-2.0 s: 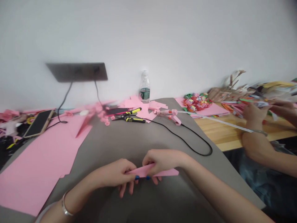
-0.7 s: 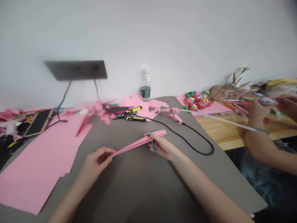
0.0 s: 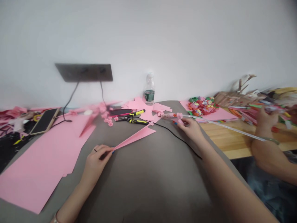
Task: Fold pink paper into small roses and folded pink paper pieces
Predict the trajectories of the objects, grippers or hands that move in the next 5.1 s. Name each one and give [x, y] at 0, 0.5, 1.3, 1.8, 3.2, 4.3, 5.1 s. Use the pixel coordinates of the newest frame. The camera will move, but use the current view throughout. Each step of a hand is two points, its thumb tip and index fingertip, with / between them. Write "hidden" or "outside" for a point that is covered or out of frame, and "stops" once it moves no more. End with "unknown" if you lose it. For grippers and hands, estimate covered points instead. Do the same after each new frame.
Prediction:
pink hot glue gun: [175, 117] [189, 125] [136, 147] [135, 147] [151, 140] [160, 134] [165, 132]
right hand: [175, 121]/[178, 121] [188, 132]/[184, 139] [136, 155]/[141, 163] [136, 155]/[142, 163] [152, 149]/[156, 156] [158, 143]/[161, 150] [163, 141]/[167, 148]

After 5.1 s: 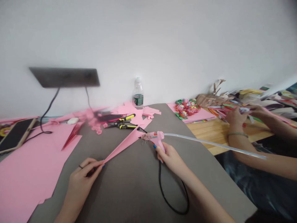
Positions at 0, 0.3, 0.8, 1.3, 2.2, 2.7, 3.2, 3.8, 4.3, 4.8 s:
folded pink paper piece: [124, 144] [125, 144] [125, 143] [125, 143] [125, 143] [125, 143] [127, 151] [129, 161] stops
pink hot glue gun: [155, 137] [155, 136] [159, 133] [168, 129] [160, 121] stops
left hand: [102, 163]/[103, 164] [103, 164]/[104, 164] [102, 164]/[104, 164] [102, 164]/[104, 165] [103, 164]/[104, 165] [103, 165]/[104, 164] [98, 173]/[101, 173] [101, 176]/[105, 178] [98, 180]/[105, 179] [98, 180]/[106, 179]
right hand: [155, 146]/[158, 152] [155, 146]/[159, 152] [158, 140]/[154, 145] [168, 134]/[161, 138] [160, 126]/[158, 125] [159, 128]/[159, 123] [170, 142]/[169, 142] [135, 164]/[125, 161] [138, 169]/[127, 165] [139, 170]/[128, 165]

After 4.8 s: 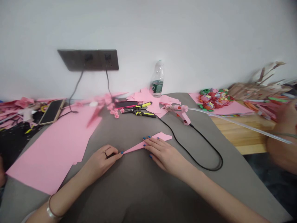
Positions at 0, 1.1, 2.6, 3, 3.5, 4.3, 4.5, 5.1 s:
folded pink paper piece: [144, 144] [145, 143] [148, 141] stops
left hand: [116, 155]/[123, 156] [126, 140]/[132, 138] [139, 146]/[150, 144] stops
right hand: [154, 154]/[143, 148] [161, 149]/[151, 146] [167, 144]/[157, 144] [162, 137]/[162, 141] [159, 132]/[161, 133] [154, 135]/[154, 135] [157, 140]/[155, 141] [157, 140]/[153, 141]

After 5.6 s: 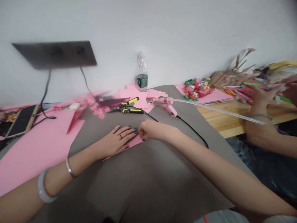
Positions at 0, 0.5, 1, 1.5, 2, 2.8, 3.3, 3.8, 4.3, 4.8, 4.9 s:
folded pink paper piece: [134, 142] [131, 144] [129, 144] [128, 146] [127, 147] [129, 146] [132, 143] [133, 143] [134, 141] [129, 142] [128, 140]
left hand: [128, 145]/[136, 135] [128, 146]/[135, 135] [129, 145]/[134, 136] [116, 148]/[121, 151] [106, 154]/[113, 159] [116, 153]/[115, 160] [122, 152]/[127, 151] [124, 146]/[128, 147] [128, 145]/[130, 144] [123, 146]/[125, 147] [123, 144]/[124, 144]
right hand: [146, 137]/[142, 140] [137, 142]/[141, 138] [135, 144]/[135, 132] [135, 145]/[138, 134] [136, 145]/[139, 136] [135, 145]/[139, 135] [136, 144]/[138, 135] [138, 141]/[140, 138] [135, 115]/[133, 112] [130, 110]/[127, 109] [131, 109]/[127, 108]

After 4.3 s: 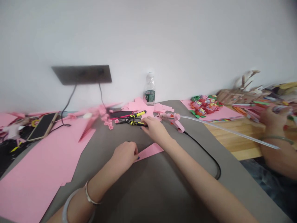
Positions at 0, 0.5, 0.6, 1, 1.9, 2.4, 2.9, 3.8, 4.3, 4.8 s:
folded pink paper piece: [143, 154] [137, 154] [137, 152] [126, 142] [124, 143] stops
black and yellow snips: [134, 120] [134, 117] [134, 116] [133, 142] [126, 149] [127, 147] [127, 145] stops
pink paper sheet: [38, 175] [38, 175] [38, 175] [38, 175] [38, 175] [38, 175] [38, 175] [34, 172] [51, 168] [79, 162]
left hand: [135, 157]/[137, 156] [131, 158]/[132, 159] [131, 155]/[132, 156] [126, 143]/[125, 143] [127, 142]/[127, 140] [127, 140]/[126, 139] [119, 139]/[122, 139] [78, 160]/[72, 150] unknown
right hand: [143, 128]/[141, 124] [138, 122]/[135, 121] [139, 122]/[136, 120] [146, 147]/[141, 146] [139, 154]/[130, 151] [138, 150]/[130, 149] [141, 152]/[132, 147] [153, 177]/[141, 167] [158, 181]/[147, 169] [145, 179]/[133, 151]

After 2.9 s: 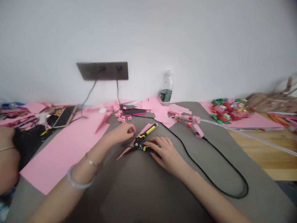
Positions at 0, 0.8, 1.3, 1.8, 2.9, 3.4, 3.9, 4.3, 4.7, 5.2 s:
pink paper sheet: [60, 155] [60, 154] [75, 153] [103, 152] [172, 177] [174, 181] [161, 167] [162, 187] [165, 187] [160, 191]
left hand: [132, 135]/[134, 135] [92, 150]/[87, 140] unknown
right hand: [153, 152]/[144, 145] [165, 178]/[154, 166] [171, 183]/[160, 169] [161, 179]/[147, 149] [188, 154]/[179, 153] [205, 175]/[199, 169] [204, 176]/[192, 166] [202, 177]/[189, 168] [196, 170]/[186, 169] [195, 174]/[193, 178]

